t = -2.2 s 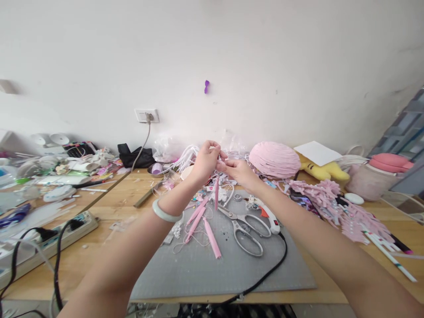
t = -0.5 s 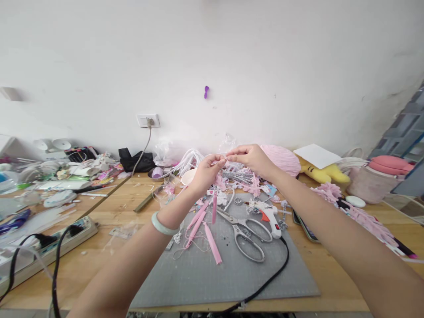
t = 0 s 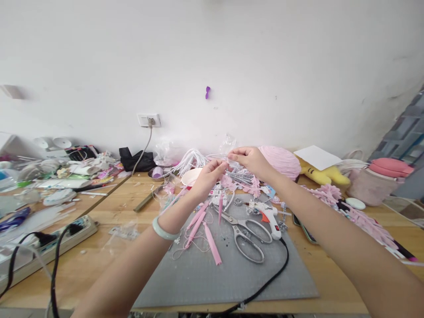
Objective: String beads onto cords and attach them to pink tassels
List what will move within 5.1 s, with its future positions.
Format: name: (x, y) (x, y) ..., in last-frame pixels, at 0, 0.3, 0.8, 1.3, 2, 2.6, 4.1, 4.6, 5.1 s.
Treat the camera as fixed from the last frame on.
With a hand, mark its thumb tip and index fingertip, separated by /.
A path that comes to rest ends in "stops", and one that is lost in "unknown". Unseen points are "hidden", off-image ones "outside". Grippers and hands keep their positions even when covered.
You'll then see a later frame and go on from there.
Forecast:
pink tassel with beaded cord and butterfly charm: (221, 194) (235, 188) (235, 187) (235, 189) (234, 186) (234, 188) (232, 181) (234, 186) (227, 193)
left hand: (229, 163)/(228, 170) (231, 171)/(226, 173) (233, 170)/(227, 173) (238, 168)/(235, 170) (235, 166)/(231, 171) (245, 187)/(241, 184) (212, 222)/(210, 221) (239, 188)/(240, 183) (231, 213)/(232, 221)
right hand: (228, 156)/(228, 158) (230, 150)/(232, 153) (235, 150)/(238, 151) (236, 145)/(238, 150) (234, 144)/(239, 149) (234, 149)/(236, 156) (242, 144)/(245, 146) (237, 144)/(238, 145) (234, 153)/(237, 153)

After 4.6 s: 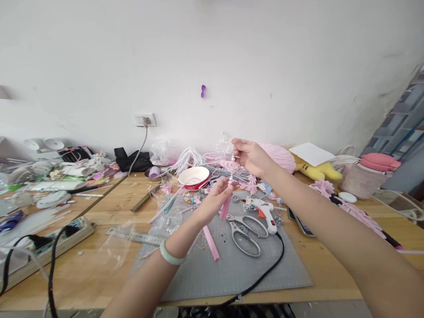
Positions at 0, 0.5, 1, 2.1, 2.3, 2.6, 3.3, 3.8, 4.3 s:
pink tassel with beaded cord and butterfly charm: (230, 183) (223, 190) (229, 188) (214, 202) (200, 199) (190, 192) (191, 202) (210, 225) (208, 225)
left hand: (234, 185)/(235, 180) (227, 209)/(229, 217) (230, 238)/(226, 242) (210, 173)/(211, 178) (196, 165)/(198, 169) (185, 160)/(185, 164) (182, 160)/(182, 163) (206, 182)/(207, 183) (212, 192)/(211, 196)
right hand: (231, 142)/(233, 143) (230, 151)/(233, 151) (225, 154)/(227, 154) (227, 175)/(220, 177) (226, 204)/(221, 204) (212, 215)/(212, 222) (199, 219)/(203, 221) (227, 220)/(218, 217) (227, 210)/(220, 208)

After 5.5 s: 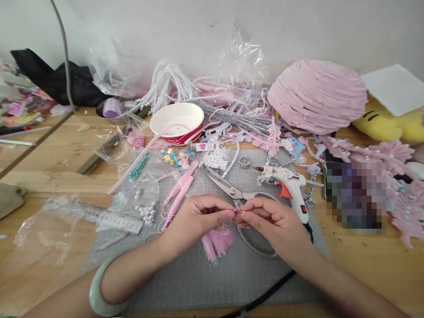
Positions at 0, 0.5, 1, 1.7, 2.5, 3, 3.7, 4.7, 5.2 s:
pink tassel with beaded cord and butterfly charm: (216, 240) (217, 241) (217, 241) (219, 241) (219, 253) (219, 254) (219, 254) (218, 246) (218, 247)
left hand: (235, 214)/(237, 217) (239, 218)/(240, 222) (240, 215)/(238, 221) (242, 217)/(239, 223) (235, 232)/(230, 235) (237, 233)/(233, 237) (241, 233)/(234, 243) (239, 224)/(237, 231) (240, 224)/(236, 232)
right hand: (241, 214)/(240, 215) (237, 222)/(236, 222) (238, 223)/(238, 218) (243, 219)/(241, 218) (244, 229)/(240, 226) (246, 231)/(240, 230) (246, 233)/(238, 232) (245, 225)/(240, 225) (243, 226)/(238, 226)

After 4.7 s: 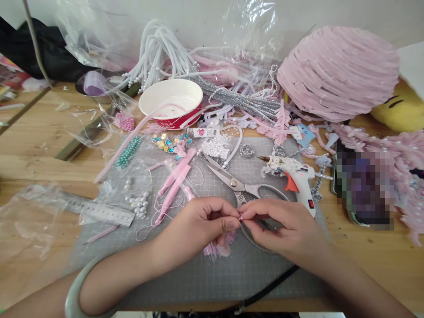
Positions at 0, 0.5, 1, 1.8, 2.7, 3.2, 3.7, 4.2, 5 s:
left hand: (242, 222)/(239, 229) (243, 222)/(238, 230) (243, 222)/(238, 233) (244, 221)/(239, 230) (244, 218)/(237, 230) (243, 218)/(238, 228) (238, 215)/(239, 216) (236, 214)/(232, 218) (243, 207)/(238, 218)
right hand: (248, 223)/(243, 224) (246, 224)/(240, 224) (246, 221)/(239, 220) (247, 220)/(240, 224) (248, 219)/(244, 222) (243, 220)/(237, 221) (243, 211)/(237, 211) (239, 216)/(233, 215) (241, 215)/(238, 212)

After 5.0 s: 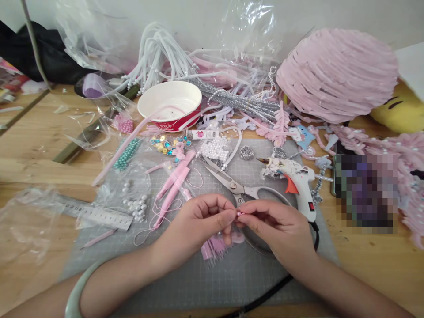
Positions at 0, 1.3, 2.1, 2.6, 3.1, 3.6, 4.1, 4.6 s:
pink tassel with beaded cord and butterfly charm: (217, 244) (217, 243) (217, 244) (217, 245) (217, 246) (214, 246) (206, 261) hidden
left hand: (242, 211)/(237, 222) (241, 213)/(236, 221) (240, 213)/(234, 213) (239, 213)/(235, 213) (241, 213)/(236, 218) (239, 218)/(233, 221) (236, 219)/(236, 225) unknown
right hand: (240, 218)/(237, 216) (244, 217)/(236, 218) (242, 216)/(236, 216) (241, 216)/(234, 217) (245, 216)/(240, 222) (244, 213)/(241, 220) (248, 210)/(240, 216) unknown

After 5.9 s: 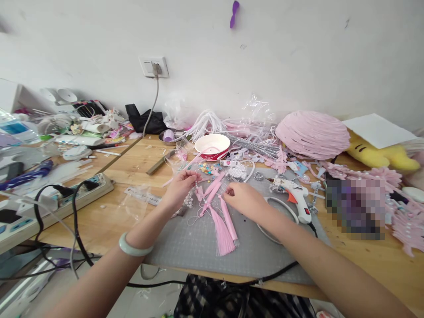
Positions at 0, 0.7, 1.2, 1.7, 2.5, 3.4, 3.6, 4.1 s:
pink tassel with beaded cord and butterfly charm: (215, 216) (216, 220) (220, 226) (215, 224) (216, 218) (219, 213) stops
left hand: (200, 176)/(197, 176) (209, 193)/(212, 190) (210, 220)/(219, 217) (207, 212)/(209, 215) (210, 212)/(210, 215) (212, 209)/(215, 208) stops
right hand: (226, 194)/(228, 198) (243, 209)/(240, 213) (248, 222)/(241, 214) (223, 206)/(231, 218) (213, 222)/(224, 216) (230, 220)/(233, 220) (228, 222)/(233, 219) (225, 223)/(235, 216)

